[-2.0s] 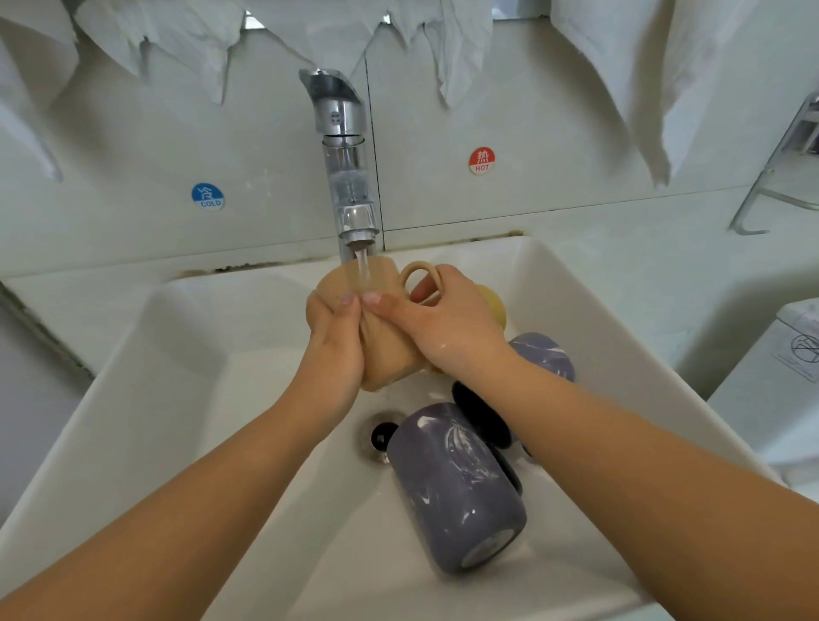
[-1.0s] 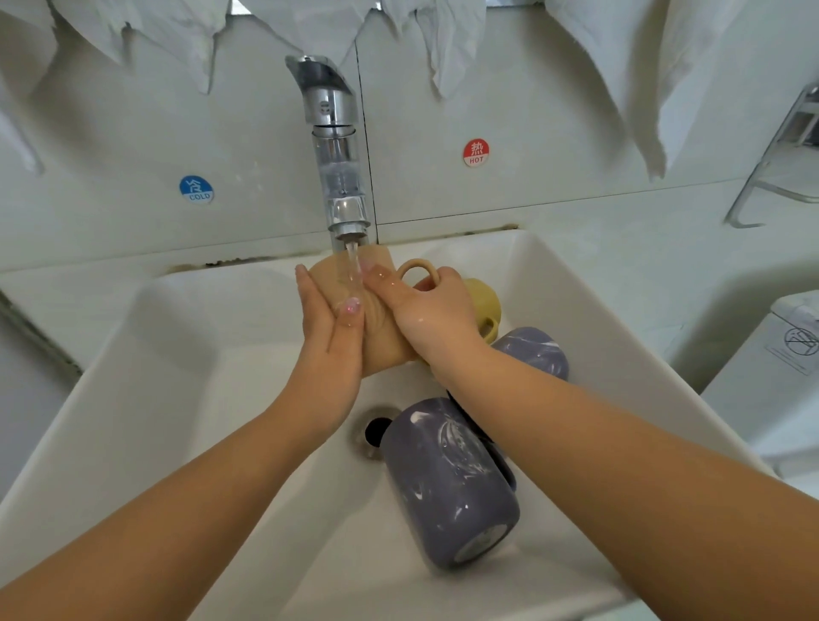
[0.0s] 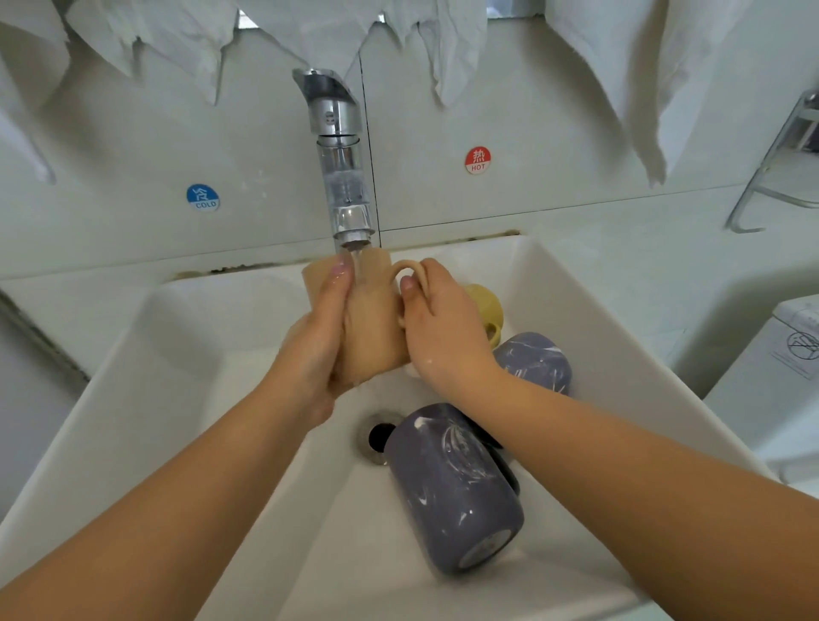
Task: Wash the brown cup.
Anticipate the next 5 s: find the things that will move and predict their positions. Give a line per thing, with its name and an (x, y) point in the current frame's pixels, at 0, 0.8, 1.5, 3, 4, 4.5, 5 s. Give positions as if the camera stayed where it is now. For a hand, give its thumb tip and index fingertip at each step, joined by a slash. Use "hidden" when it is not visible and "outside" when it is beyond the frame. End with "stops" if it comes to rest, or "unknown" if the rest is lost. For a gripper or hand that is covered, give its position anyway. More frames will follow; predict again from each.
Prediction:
light brown cup: (361, 319) (370, 343) (355, 327) (346, 327) (352, 338) (340, 333) (342, 334)
left hand: (347, 259)/(376, 290) (407, 334)/(373, 290) (367, 388)/(367, 295) (352, 390)/(360, 285) (364, 392)/(362, 298) (354, 390)/(355, 294) (356, 391)/(351, 301)
right hand: (406, 271)/(403, 297) (413, 294)/(412, 300) (365, 333)/(372, 317) (371, 321)/(369, 351) (381, 314)/(385, 336) (379, 337)/(374, 349) (365, 334)/(371, 348)

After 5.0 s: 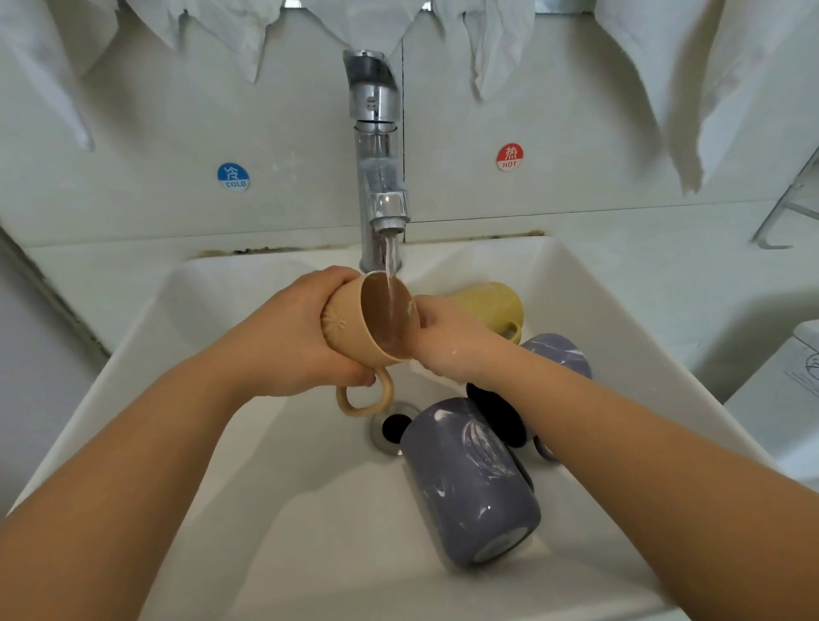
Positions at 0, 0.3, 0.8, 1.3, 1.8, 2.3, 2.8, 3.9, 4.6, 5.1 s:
light brown cup: (367, 321) (369, 332) (369, 321) (367, 311) (361, 313) (363, 319) (342, 347) (368, 391) (373, 377) (374, 342)
left hand: (379, 379)/(379, 288) (378, 391)/(391, 301) (371, 369)/(333, 293) (359, 338)/(328, 380) (339, 321)/(301, 360) (329, 313)/(294, 346) (329, 300)/(307, 329) (348, 339)/(322, 353) (351, 326)/(331, 344) (341, 302)/(326, 334)
right hand: (389, 323)/(394, 337) (393, 298)/(400, 328) (408, 315)/(411, 336) (401, 339)/(390, 344) (376, 347)/(386, 346) (383, 337)/(385, 339) (380, 353)/(386, 348) (399, 359)/(411, 369) (391, 333)/(409, 354) (396, 361)/(406, 365)

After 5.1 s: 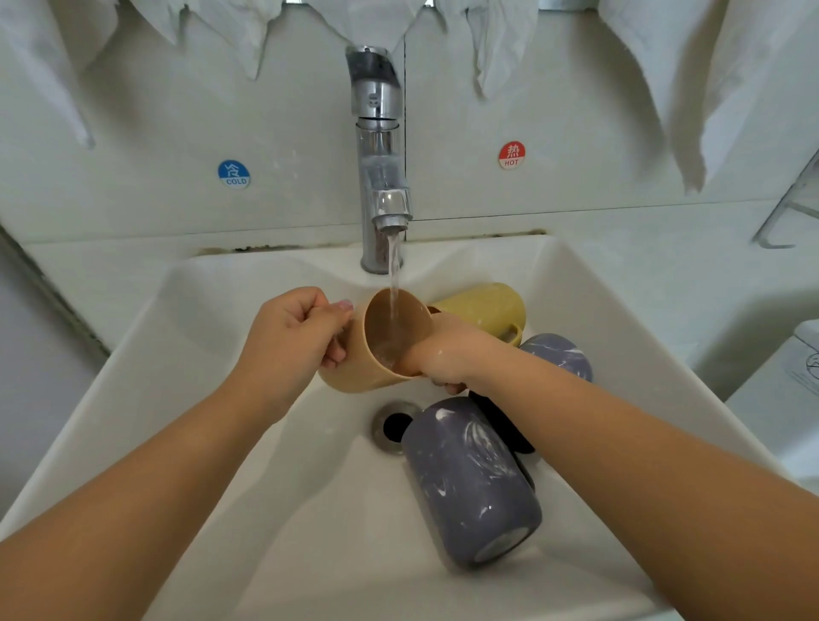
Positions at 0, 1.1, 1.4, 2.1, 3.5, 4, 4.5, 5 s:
light brown cup: (375, 341) (369, 346) (364, 329) (377, 331) (377, 341) (369, 349) (384, 333) (401, 328)
left hand: (342, 300)/(327, 333) (333, 311)/(309, 341) (330, 302)/(313, 338) (348, 313)/(332, 343) (350, 315)/(336, 352) (341, 321)/(335, 344) (335, 302)/(311, 331) (345, 295)/(358, 319)
right hand: (397, 360)/(407, 364) (392, 309)/(417, 331) (389, 343)/(399, 331) (366, 358)/(351, 364) (368, 380)/(344, 381) (397, 382)/(376, 366) (374, 345)/(383, 275) (377, 303)/(401, 288)

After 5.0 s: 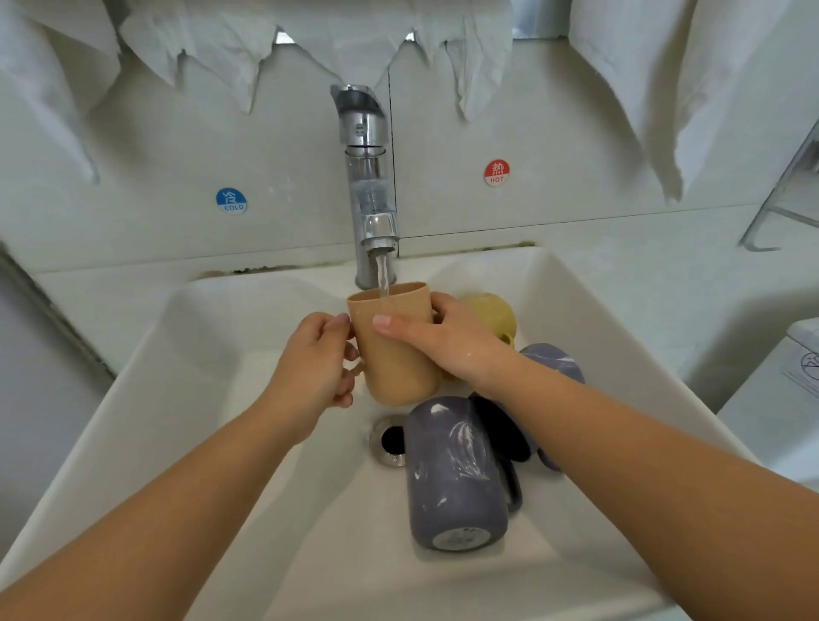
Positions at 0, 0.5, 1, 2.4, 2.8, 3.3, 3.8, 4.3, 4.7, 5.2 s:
light brown cup: (394, 343) (411, 332) (415, 330) (376, 336) (377, 334) (396, 321) (392, 350) (386, 357) (377, 356) (383, 349)
left hand: (340, 313)/(353, 335) (381, 353)/(399, 348) (381, 346)/(391, 353) (287, 321)/(298, 329) (404, 352)/(372, 306) (428, 321)/(406, 306) (361, 372)/(408, 320) (351, 401)/(397, 313) (395, 403)/(352, 315) (396, 397)/(360, 303)
right hand: (370, 320)/(394, 304) (364, 330)/(413, 301) (406, 355)/(426, 294) (350, 322)/(397, 295) (360, 297)/(385, 318) (451, 267)/(445, 316) (462, 285)/(458, 301) (458, 288)/(451, 302) (457, 294)/(448, 307) (456, 295)/(447, 309)

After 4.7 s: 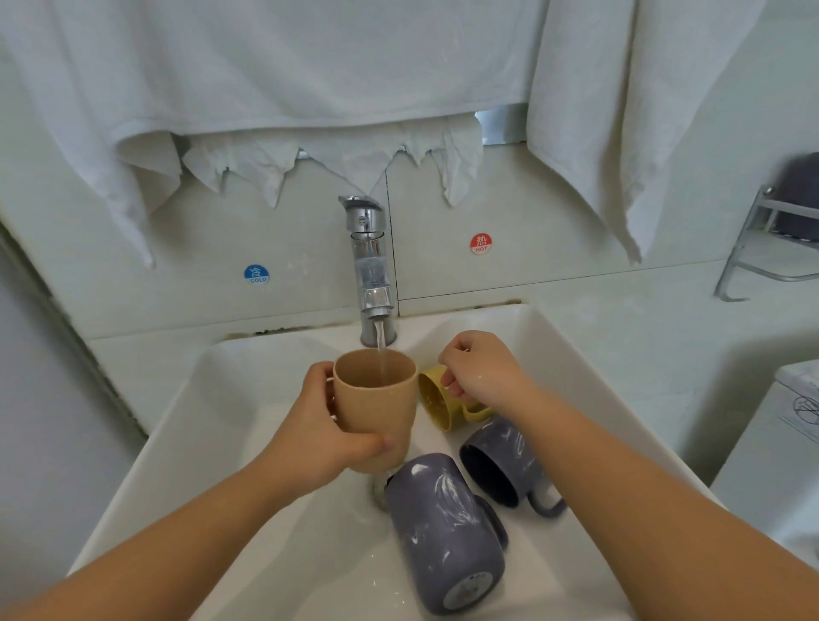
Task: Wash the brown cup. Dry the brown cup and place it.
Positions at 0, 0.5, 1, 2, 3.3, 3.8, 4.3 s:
light brown cup: (376, 407) (382, 400) (389, 384) (342, 389) (303, 394) (593, 242) outside
left hand: (392, 449)/(356, 371) (393, 443)/(362, 360) (417, 417)/(368, 350) (301, 391)/(358, 379) (232, 400)/(341, 376) (666, 236)/(556, 207) outside
right hand: (448, 350)/(441, 361) (447, 351)/(440, 363) (449, 349)/(442, 361) (444, 363)/(439, 374) (443, 308)/(434, 230) (660, 195)/(619, 232) outside

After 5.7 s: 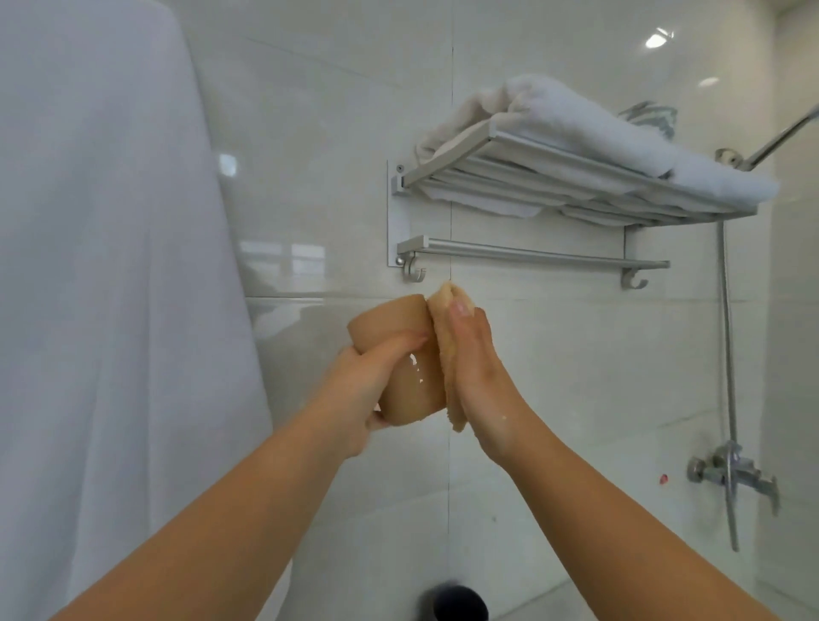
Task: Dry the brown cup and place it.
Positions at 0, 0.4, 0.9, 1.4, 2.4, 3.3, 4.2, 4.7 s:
light brown cup: (402, 359) (366, 373) (349, 366) (344, 376) (384, 377) (379, 386) (379, 368) (390, 391)
small tan cloth: (448, 348) (402, 326) (417, 355) (404, 377) (444, 405) (421, 333) (446, 349) (447, 424)
left hand: (432, 325)/(406, 333) (366, 320)/(385, 335) (340, 299)/(353, 331) (341, 325)/(359, 348) (335, 335)/(332, 357) (354, 328)/(352, 358) (336, 334)/(328, 342) (340, 351)/(334, 372)
right hand: (437, 293)/(420, 310) (361, 321)/(380, 278) (390, 299)/(353, 324) (366, 342)/(387, 319) (390, 342)/(371, 363) (351, 337)/(423, 286) (413, 304)/(391, 297) (428, 326)/(373, 382)

